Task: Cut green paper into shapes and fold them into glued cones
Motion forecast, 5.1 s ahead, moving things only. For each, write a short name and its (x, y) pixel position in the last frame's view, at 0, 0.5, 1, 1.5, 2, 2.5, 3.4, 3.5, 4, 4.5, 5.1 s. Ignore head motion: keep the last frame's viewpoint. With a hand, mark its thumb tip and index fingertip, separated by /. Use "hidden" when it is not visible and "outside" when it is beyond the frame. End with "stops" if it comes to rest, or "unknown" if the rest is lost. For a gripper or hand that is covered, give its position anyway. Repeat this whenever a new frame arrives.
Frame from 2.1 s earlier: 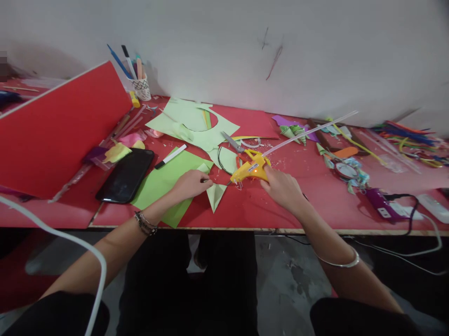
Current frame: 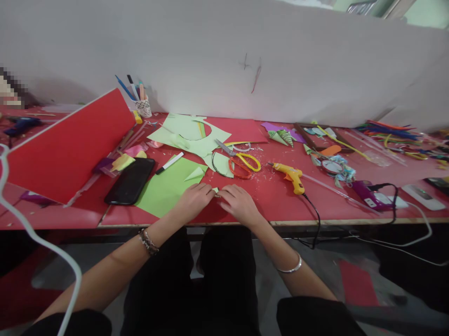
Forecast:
light green paper cone: (215, 191) (211, 193) (212, 193) (211, 193) (209, 194) (208, 195) (209, 195) (210, 195) (210, 192) (210, 190) (215, 179)
left hand: (209, 196)/(210, 197) (205, 192)/(209, 189) (204, 195)/(205, 194) (200, 196)/(202, 193) (194, 194)/(199, 193) (189, 202)/(197, 200) (189, 201)/(195, 201) (190, 201)/(196, 199) (199, 201)/(201, 189) (202, 195)/(203, 192) (213, 178)/(209, 182)
right hand: (220, 201)/(218, 196) (221, 199)/(220, 200) (223, 198)/(220, 198) (219, 202)/(215, 196) (206, 209)/(204, 198) (203, 212)/(201, 197) (221, 201)/(219, 193) (220, 203)/(219, 194) (219, 194)/(220, 196) (216, 183)/(216, 186) (215, 166)/(218, 170)

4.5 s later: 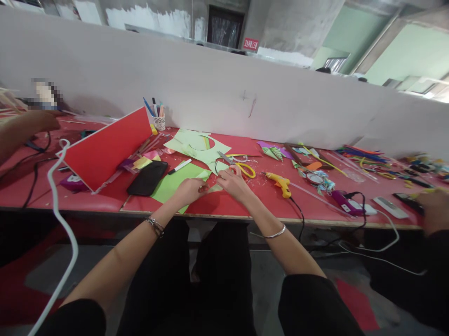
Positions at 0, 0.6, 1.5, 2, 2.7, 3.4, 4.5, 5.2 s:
light green paper cone: (214, 188) (219, 178) (216, 163) (213, 163) (211, 162) (211, 163) (210, 166) (205, 163)
left hand: (208, 191)/(208, 189) (218, 176)/(214, 181) (213, 160)/(210, 168) (210, 158)/(207, 166) (210, 158)/(206, 165) (207, 157)/(204, 163) (211, 161)/(207, 169) (213, 166)/(211, 164)
right hand: (220, 181)/(220, 184) (220, 167)/(222, 171) (218, 160)/(221, 165) (216, 164)/(218, 170) (213, 170)/(215, 174) (214, 167)/(213, 173) (211, 170)/(216, 177) (211, 168)/(211, 173)

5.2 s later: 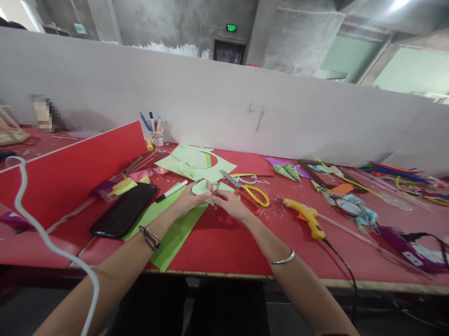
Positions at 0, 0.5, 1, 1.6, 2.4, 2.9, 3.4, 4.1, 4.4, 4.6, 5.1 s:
light green paper cone: (203, 189) (209, 195) (211, 197) (216, 204) (216, 202) (211, 190) (211, 195) (213, 194) (214, 194) (216, 192) (218, 190)
left hand: (214, 194)/(211, 191) (211, 200)/(212, 191) (211, 198)/(212, 192) (217, 209)/(216, 198) (213, 205)/(208, 198) (205, 194)/(202, 188) (209, 199)/(205, 192) (209, 202)/(201, 199) (210, 199)/(199, 198) (210, 199)/(201, 197) (209, 186)/(202, 206)
right hand: (211, 197)/(211, 202) (212, 194)/(216, 189) (215, 197)/(215, 190) (218, 204)/(210, 195) (218, 203)/(211, 195) (213, 203)/(210, 193) (209, 205)/(214, 207) (211, 201)/(214, 204) (211, 201)/(214, 204) (210, 198)/(212, 194) (213, 196)/(214, 188)

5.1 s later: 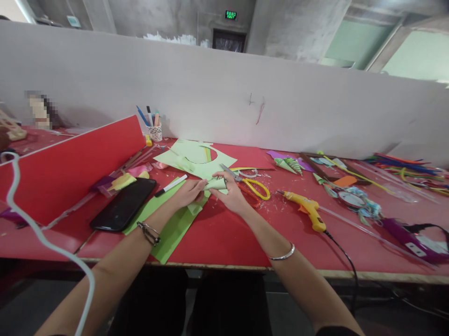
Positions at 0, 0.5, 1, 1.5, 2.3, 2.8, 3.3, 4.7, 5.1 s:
left hand: (208, 180)/(201, 199) (210, 182)/(205, 196) (209, 180)/(209, 190) (209, 178)/(208, 196) (209, 180)/(208, 192) (211, 182)/(203, 201) (213, 183)/(202, 199) (211, 183)/(209, 190) (211, 183)/(212, 178)
right hand: (211, 189)/(212, 181) (210, 192)/(211, 185) (211, 189)/(212, 184) (215, 185)/(215, 183) (214, 184)/(216, 177) (213, 187)/(216, 178) (212, 190)/(213, 181) (216, 181)/(218, 175) (215, 182)/(216, 178)

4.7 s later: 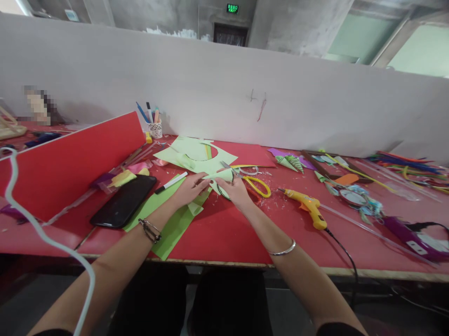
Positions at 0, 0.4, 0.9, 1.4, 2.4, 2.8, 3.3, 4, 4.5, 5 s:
left hand: (212, 180)/(209, 187) (212, 180)/(212, 175) (213, 180)/(214, 176) (211, 177)/(212, 174) (209, 177)/(209, 177) (208, 176)/(208, 177) (212, 183)/(215, 176) stops
right hand: (216, 179)/(218, 173) (216, 179)/(216, 175) (217, 178)/(217, 175) (217, 177)/(217, 174) (219, 176)/(219, 172) (220, 176)/(219, 172) (216, 179)/(216, 176) stops

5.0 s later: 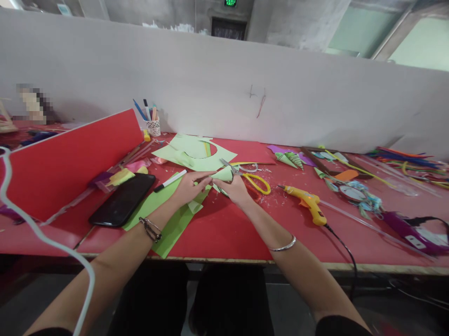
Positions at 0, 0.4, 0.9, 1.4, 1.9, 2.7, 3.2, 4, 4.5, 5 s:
light green paper cone: (224, 175) (222, 176) (207, 185) (208, 184) (209, 188) (207, 183) (212, 177) (215, 175) (220, 171) (223, 169)
left hand: (211, 179)/(216, 173) (211, 181)/(215, 173) (207, 190)/(211, 184) (208, 193)/(205, 193) (201, 195)/(210, 184) (206, 187)/(203, 189) (211, 184)/(213, 179) (215, 186)/(206, 198) (215, 183)/(207, 197) (215, 185)/(209, 194)
right hand: (213, 180)/(214, 176) (212, 182)/(214, 177) (209, 194)/(205, 192) (211, 192)/(209, 192) (203, 197)/(206, 198) (206, 188)/(204, 188) (205, 187)/(211, 163) (212, 179)/(210, 178) (213, 179)/(209, 179) (216, 175)/(213, 176)

